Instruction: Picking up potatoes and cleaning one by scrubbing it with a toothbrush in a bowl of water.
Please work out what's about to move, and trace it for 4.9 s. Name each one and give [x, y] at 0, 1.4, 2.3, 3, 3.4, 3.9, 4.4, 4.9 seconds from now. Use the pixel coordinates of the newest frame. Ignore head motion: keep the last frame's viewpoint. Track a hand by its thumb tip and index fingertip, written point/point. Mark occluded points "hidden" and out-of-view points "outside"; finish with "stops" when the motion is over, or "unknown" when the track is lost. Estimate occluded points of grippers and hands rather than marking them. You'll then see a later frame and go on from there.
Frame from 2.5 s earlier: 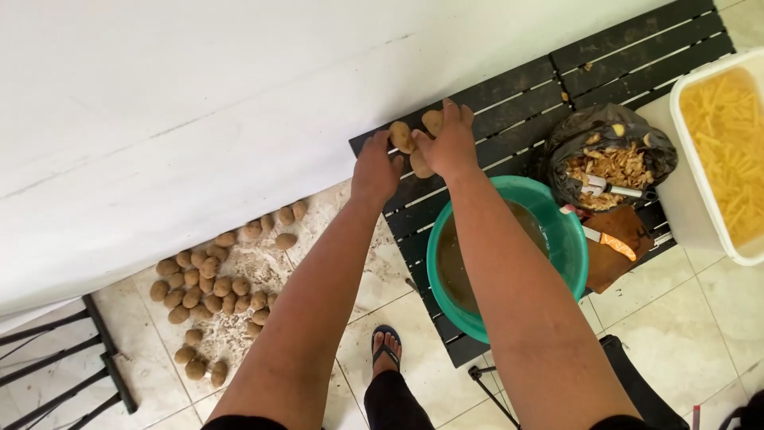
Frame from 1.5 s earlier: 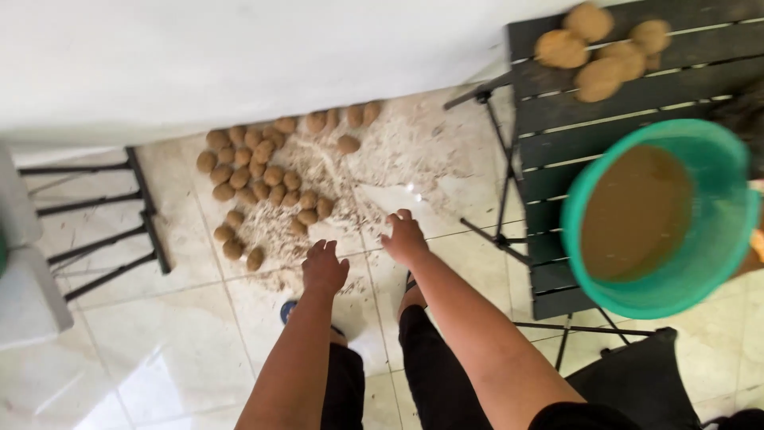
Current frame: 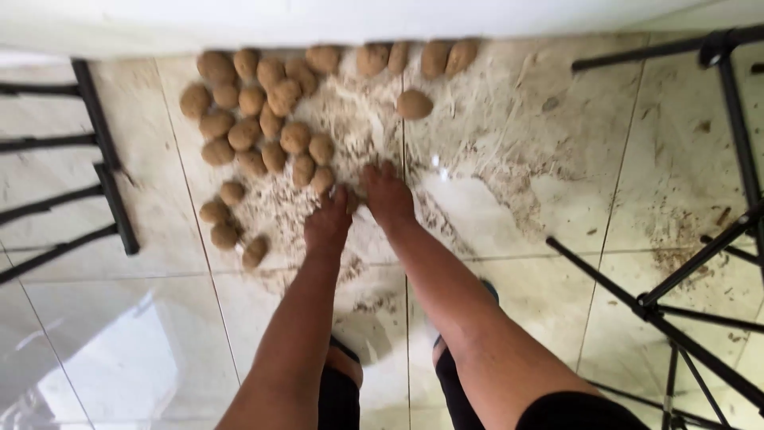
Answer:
pair of brown potatoes: [377, 174] outside outside stops
black folding chair: [674, 400] [674, 400] [674, 400] [674, 400] [674, 400] [674, 400] [674, 400] outside
left hand: [344, 214]/[340, 188] outside unknown
right hand: [372, 190]/[370, 173] outside outside unknown

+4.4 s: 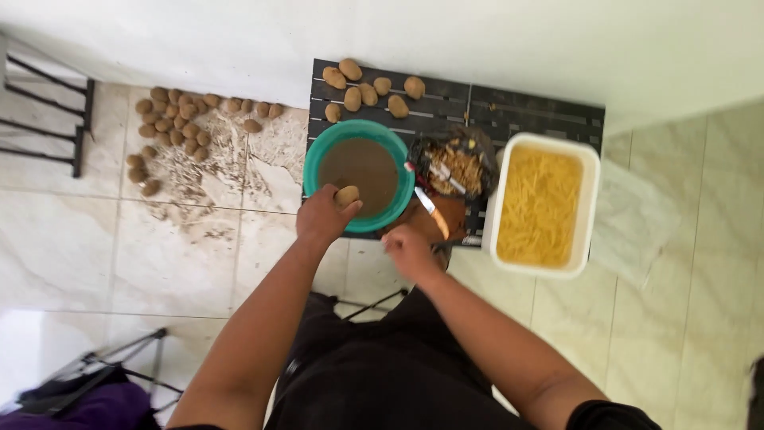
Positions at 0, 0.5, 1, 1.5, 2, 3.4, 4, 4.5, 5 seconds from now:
oval yellow-brown potato: [347, 196] [368, 159] [367, 162] [375, 163] [373, 177] [367, 183] [368, 178] [364, 182] [360, 181]
black folding chair: [368, 311] [374, 323] [366, 322] [355, 287] [370, 283] [377, 274] stops
left hand: [359, 204]/[339, 197] [379, 166]/[362, 154] [375, 171]/[361, 154] [381, 175]/[368, 157] [377, 187]/[363, 176] [372, 193]/[362, 176] [373, 189]/[364, 173] [370, 194]/[357, 177] [354, 183]/[353, 174]
right hand: [384, 239]/[387, 249] [374, 312]/[372, 299] [376, 324]/[378, 327] [380, 290]/[386, 288] [380, 286]/[385, 285] unknown

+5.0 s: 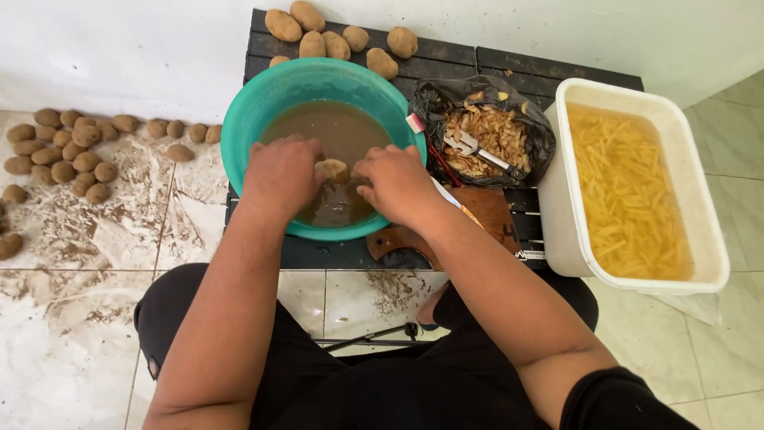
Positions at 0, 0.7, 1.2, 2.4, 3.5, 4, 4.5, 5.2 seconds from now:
oval yellow-brown potato: [331, 172] [330, 119] [338, 157] [343, 175] [310, 113] [319, 120] [318, 121] [324, 132]
pink toothbrush: [434, 150] [434, 150] hidden [392, 141] [341, 144] [353, 138] stops
left hand: [321, 174]/[319, 162] [307, 165]/[307, 149] [325, 176]/[327, 149] [357, 193]/[326, 170] [330, 135]/[310, 88] [343, 148]/[319, 93] [342, 151]/[318, 97] [340, 158]/[322, 114]
right hand: [362, 189]/[360, 177] [339, 127]/[335, 103] [397, 121]/[404, 125] [418, 155]/[414, 157] [369, 176]/[355, 148] [375, 171]/[357, 141] stops

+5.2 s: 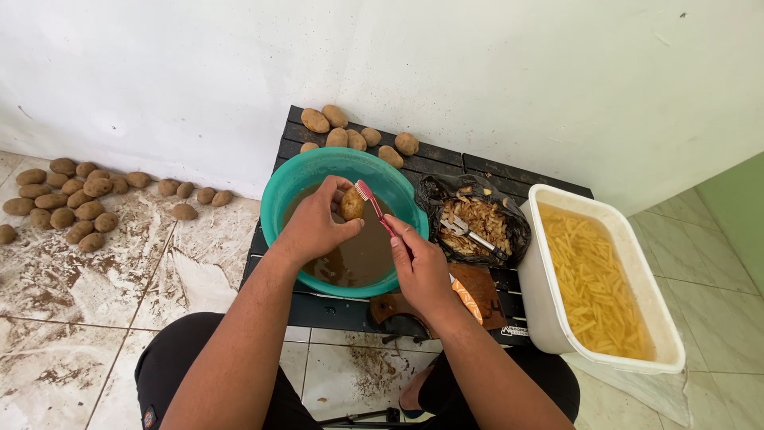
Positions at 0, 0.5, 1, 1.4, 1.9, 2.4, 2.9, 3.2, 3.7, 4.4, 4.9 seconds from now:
oval yellow-brown potato: [351, 204] [352, 206] [345, 209] [345, 209] [342, 209] [339, 209] [340, 208] [339, 207] [337, 202] stops
pink toothbrush: [378, 210] [383, 209] [375, 217] [363, 226] [360, 230] [363, 224] [361, 224] [364, 222] [365, 220] [359, 250] [369, 204]
left hand: [363, 226]/[351, 190] [363, 226]/[357, 190] [355, 230]/[348, 194] [354, 230]/[348, 196] [360, 224]/[341, 196] [360, 222]/[340, 198] [362, 222]/[340, 199] [361, 223]/[338, 199] [360, 220]/[338, 195] [344, 214]/[330, 173] [346, 217]/[333, 174]
right hand: [396, 241]/[382, 217] [405, 239]/[389, 217] [397, 247]/[382, 225] [391, 249]/[375, 228] [389, 252]/[374, 231] [388, 248]/[372, 225] [388, 250]/[371, 226] [389, 249]/[374, 227] [387, 246]/[373, 224] [380, 252]/[372, 248] [388, 227]/[377, 211]

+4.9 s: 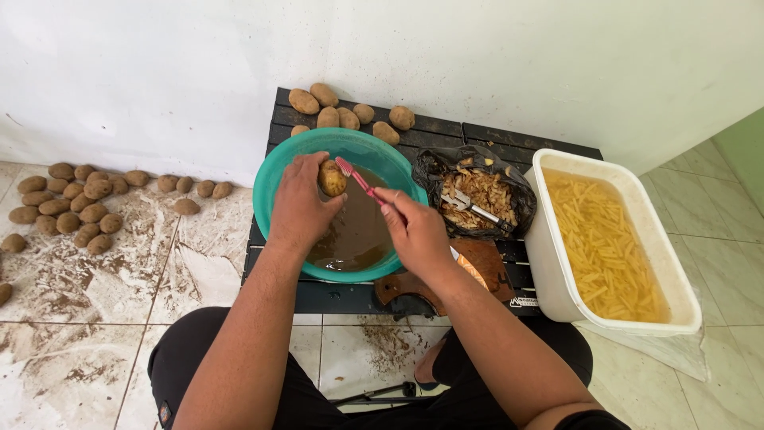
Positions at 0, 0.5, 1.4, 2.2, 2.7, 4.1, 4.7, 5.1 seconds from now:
pink toothbrush: [363, 184] [360, 186] [365, 186] [363, 186] [388, 190] [368, 194] [364, 200] [369, 195]
left hand: [342, 198]/[325, 155] [347, 202]/[330, 161] [350, 204]/[332, 163] [350, 208]/[332, 165] [350, 194]/[328, 157] [361, 201]/[333, 171] stops
right hand: [385, 206]/[372, 190] [380, 204]/[369, 189] [381, 210]/[370, 194] [384, 208]/[371, 194] [402, 211]/[394, 202] [389, 218]/[375, 201] stops

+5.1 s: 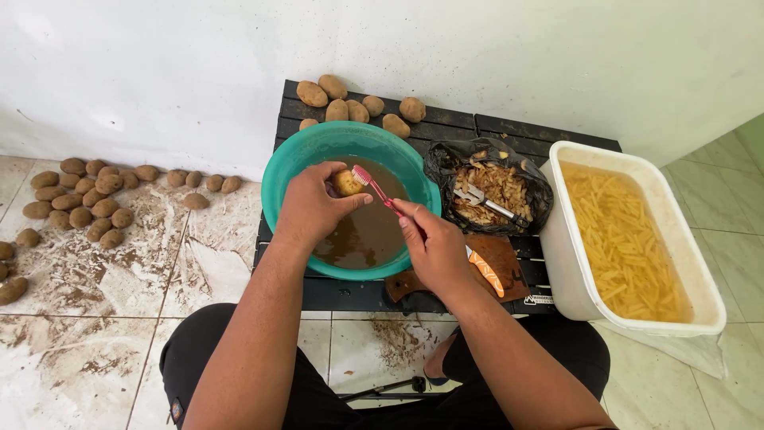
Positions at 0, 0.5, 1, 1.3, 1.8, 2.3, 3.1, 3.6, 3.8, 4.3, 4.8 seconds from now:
pink toothbrush: [380, 192] [402, 203] [377, 196] [382, 187] [379, 187] [379, 189] [392, 186] [384, 184] [380, 184] [386, 181] [382, 207]
left hand: [372, 203]/[346, 170] [357, 196]/[340, 155] [359, 196]/[341, 158] [368, 189]/[348, 158] [370, 193]/[347, 159] [370, 194]/[346, 159] [373, 193]/[351, 157] [371, 194]/[350, 156] [368, 197]/[348, 156] [366, 201]/[348, 158] [360, 192]/[343, 142]
right hand: [401, 218]/[389, 198] [412, 218]/[407, 214] [407, 212]/[394, 196] [407, 207]/[396, 191] [402, 210]/[391, 192] [404, 211]/[393, 195] [408, 213]/[397, 193] [401, 209]/[391, 191] [400, 211]/[389, 193] [405, 209]/[395, 193] [401, 218]/[393, 216]

